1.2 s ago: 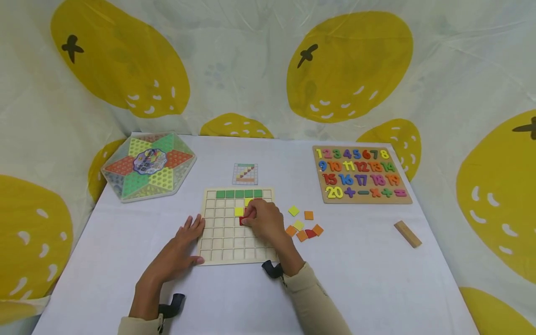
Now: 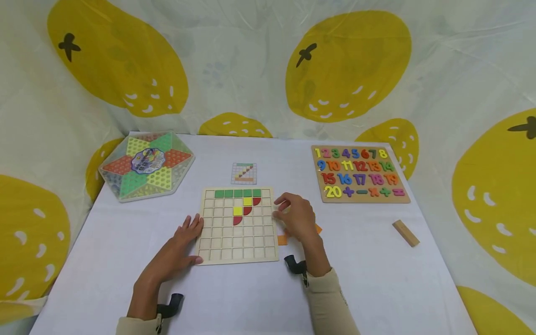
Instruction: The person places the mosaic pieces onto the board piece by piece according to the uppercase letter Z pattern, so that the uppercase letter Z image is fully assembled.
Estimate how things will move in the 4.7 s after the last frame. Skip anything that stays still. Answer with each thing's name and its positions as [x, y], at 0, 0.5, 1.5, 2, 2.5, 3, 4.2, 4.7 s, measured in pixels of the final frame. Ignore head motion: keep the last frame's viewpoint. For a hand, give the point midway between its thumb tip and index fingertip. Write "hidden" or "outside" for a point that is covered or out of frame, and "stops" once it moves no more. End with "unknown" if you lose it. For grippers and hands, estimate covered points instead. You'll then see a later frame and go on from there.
yellow square mosaic tile: [292, 211] [292, 211] [267, 214] [244, 217] [229, 219] stops
right hand: [279, 209] [299, 211] [271, 211] [248, 216] [235, 218] [233, 221] [292, 219] [311, 228]

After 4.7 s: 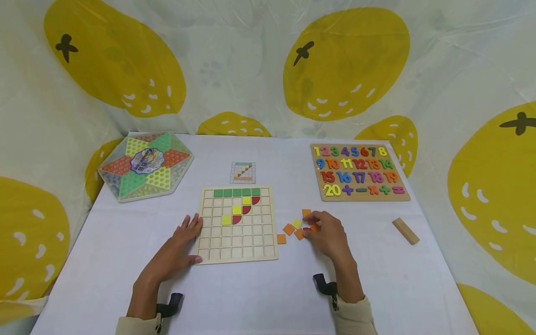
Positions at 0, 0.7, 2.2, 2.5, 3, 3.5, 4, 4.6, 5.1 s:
red quarter-circle mosaic tile: [307, 232] [306, 231] [228, 232] stops
right hand: [310, 227] [310, 234] [234, 232] [231, 232] [231, 230] [234, 230] [275, 220] [300, 225] [300, 223]

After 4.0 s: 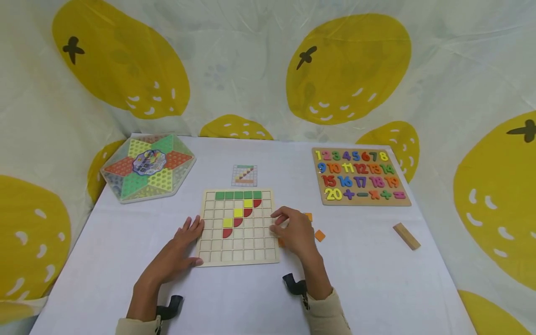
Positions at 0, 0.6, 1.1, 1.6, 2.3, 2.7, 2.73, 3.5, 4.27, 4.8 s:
yellow square mosaic tile: [297, 226] [297, 226] [296, 224] [293, 224] [251, 224] [228, 233] [226, 234] [216, 233] stops
right hand: [276, 223] [301, 228] [301, 226] [301, 225] [258, 226] [233, 233] [232, 233] [222, 232] [268, 225] [287, 231]

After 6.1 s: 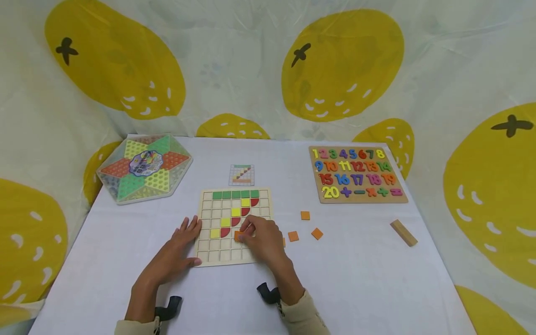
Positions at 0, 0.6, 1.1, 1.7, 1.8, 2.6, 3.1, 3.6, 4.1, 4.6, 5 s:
orange square mosaic tile: [239, 236] [216, 241] stops
orange square mosaic tile: [281, 241] [281, 241] [281, 241] [281, 242] [281, 242] [282, 243] [264, 241] [232, 243] [224, 243] stops
right hand: [244, 236] [221, 241] [218, 244] [254, 240] [264, 239] [285, 244] [269, 240] [237, 242] [230, 242] [232, 244] [250, 238]

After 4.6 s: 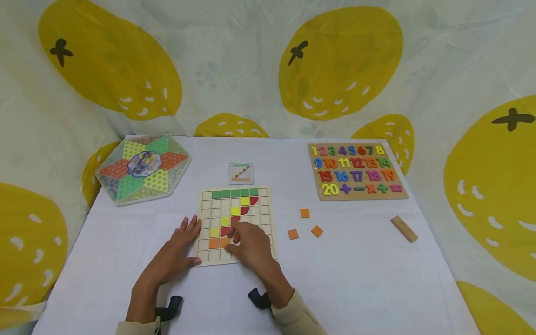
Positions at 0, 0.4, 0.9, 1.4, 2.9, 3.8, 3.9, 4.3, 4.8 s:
orange square mosaic tile: [293, 234] [293, 234] [293, 234] [292, 237] [242, 242] [234, 243] stops
right hand: [231, 243] [249, 237] [284, 235] [295, 239] [248, 242] [241, 241] [241, 241] [250, 236] [295, 227]

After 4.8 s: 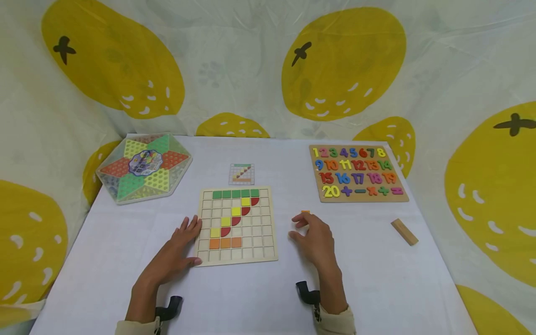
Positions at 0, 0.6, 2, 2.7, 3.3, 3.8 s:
orange square mosaic tile: [317, 233] [317, 233] [254, 238] [247, 241] stops
orange square mosaic tile: [305, 213] [305, 213] [305, 213] [305, 213] [305, 215] [298, 227]
right hand: [296, 228] [322, 234] [260, 237] [261, 232] [307, 215] [303, 228]

